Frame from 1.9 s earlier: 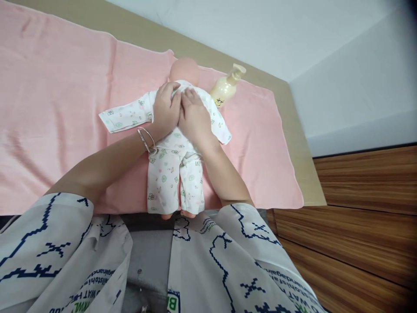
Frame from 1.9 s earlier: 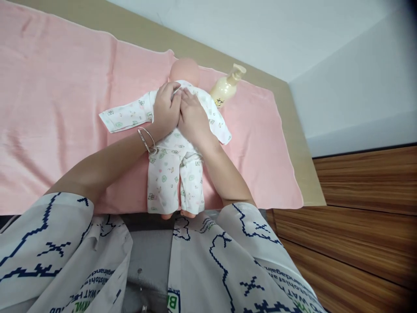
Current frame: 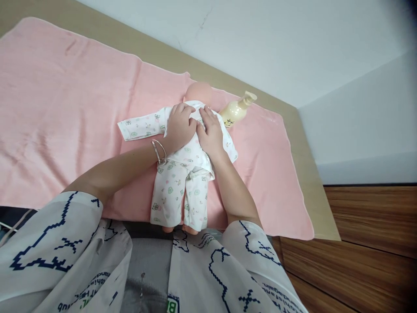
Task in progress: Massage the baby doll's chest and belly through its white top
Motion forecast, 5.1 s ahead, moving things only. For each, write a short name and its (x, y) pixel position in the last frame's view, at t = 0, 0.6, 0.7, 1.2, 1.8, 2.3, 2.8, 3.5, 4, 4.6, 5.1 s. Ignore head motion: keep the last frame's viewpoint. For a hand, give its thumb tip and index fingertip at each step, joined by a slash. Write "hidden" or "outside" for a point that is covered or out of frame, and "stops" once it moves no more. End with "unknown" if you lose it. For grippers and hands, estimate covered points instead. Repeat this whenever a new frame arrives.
left hand: (190, 120)/(195, 116) (191, 117)/(195, 116) (191, 118)/(195, 116) (191, 117)/(197, 111) (191, 117)/(193, 113) (195, 123)/(197, 113) (195, 124)/(195, 114) (193, 130)/(192, 122) (195, 123)/(190, 113) (192, 122)/(193, 115) (193, 121)/(192, 110)
right hand: (196, 120)/(196, 107) (196, 121)/(198, 106) (196, 120)/(197, 106) (195, 122)/(194, 106) (198, 121)/(199, 109) (199, 119)/(202, 109) (201, 118)/(202, 109) (199, 123)/(199, 114) (198, 120)/(201, 109) (198, 124)/(197, 114) (198, 125)/(196, 117)

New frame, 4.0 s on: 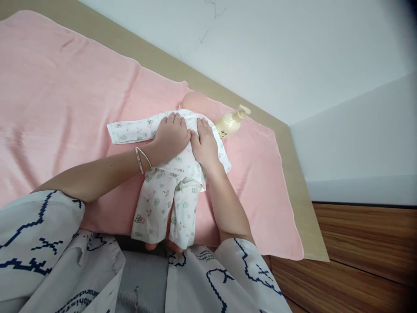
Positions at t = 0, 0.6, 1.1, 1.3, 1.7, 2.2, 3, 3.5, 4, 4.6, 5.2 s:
left hand: (189, 131)/(185, 120) (185, 130)/(187, 122) (186, 129)/(187, 118) (188, 134)/(191, 127) (186, 126)/(187, 118) (186, 128)/(191, 122) (180, 126)/(187, 120) (181, 127)/(188, 125) (180, 129)/(188, 125) (180, 130)/(188, 125) (182, 129)/(187, 129)
right hand: (192, 129)/(195, 118) (191, 132)/(191, 122) (191, 134)/(190, 125) (194, 130)/(195, 120) (192, 134)/(189, 125) (193, 130)/(196, 120) (195, 131)/(195, 116) (196, 131)/(193, 118) (196, 136)/(190, 133) (186, 170)/(184, 174) (187, 173)/(184, 181)

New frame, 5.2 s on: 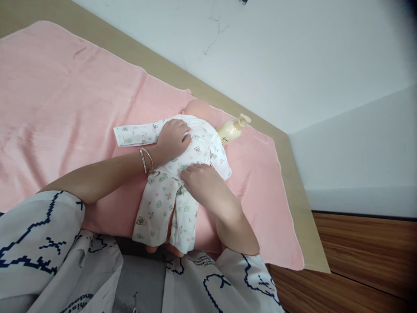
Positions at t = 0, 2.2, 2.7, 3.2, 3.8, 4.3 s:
left hand: (186, 134)/(191, 134) (192, 144)/(190, 149) (192, 142)/(190, 148) (194, 144)/(191, 150) (196, 149)/(190, 155) (189, 148)/(189, 152)
right hand: (190, 177)/(186, 184) (190, 190)/(189, 196) (194, 190)/(196, 198) (187, 190)/(186, 196) (186, 191)/(181, 196) (187, 178)/(186, 183)

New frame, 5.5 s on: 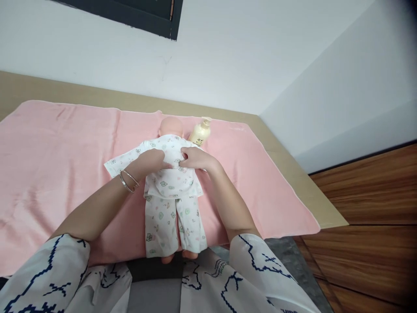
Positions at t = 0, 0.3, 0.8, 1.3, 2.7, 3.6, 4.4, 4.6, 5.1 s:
left hand: (173, 167)/(158, 169) (172, 167)/(155, 167) (146, 157)/(142, 138) (143, 156)/(143, 150) (164, 164)/(168, 160) (165, 164)/(169, 158) (164, 165)/(169, 157) (168, 175)/(177, 165) (195, 105)/(203, 114)
right hand: (182, 165)/(187, 159) (178, 163)/(183, 160) (192, 158)/(191, 164) (188, 159)/(191, 155) (186, 162)/(187, 157) (186, 163)/(187, 158) (185, 162)/(187, 157) (185, 167)/(183, 159) (210, 119)/(213, 109)

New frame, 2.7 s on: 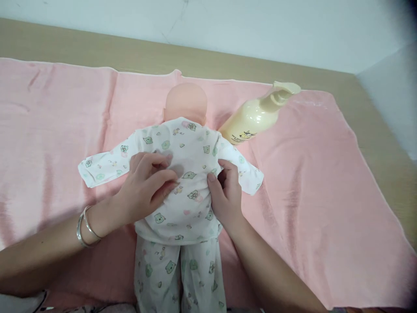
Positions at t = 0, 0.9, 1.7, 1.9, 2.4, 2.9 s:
baby doll in white patterned pajamas: (180, 204) (180, 202) (179, 205) (177, 212) stops
left hand: (171, 180)/(178, 175) (173, 181)/(179, 170) (171, 181)/(180, 167) (176, 207)/(194, 192) (270, 36)/(278, 70) outside/(301, 52)
right hand: (210, 174)/(214, 163) (210, 175)/(214, 163) (210, 173)/(213, 162) (209, 189)/(206, 167) (331, 90)/(332, 50) unknown

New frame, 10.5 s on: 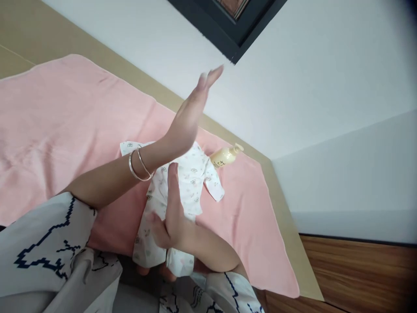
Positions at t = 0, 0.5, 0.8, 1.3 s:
baby doll in white patterned pajamas: (179, 195) (181, 187) (182, 186) (185, 182)
left hand: (197, 81)/(232, 75) (190, 143)/(194, 132) stops

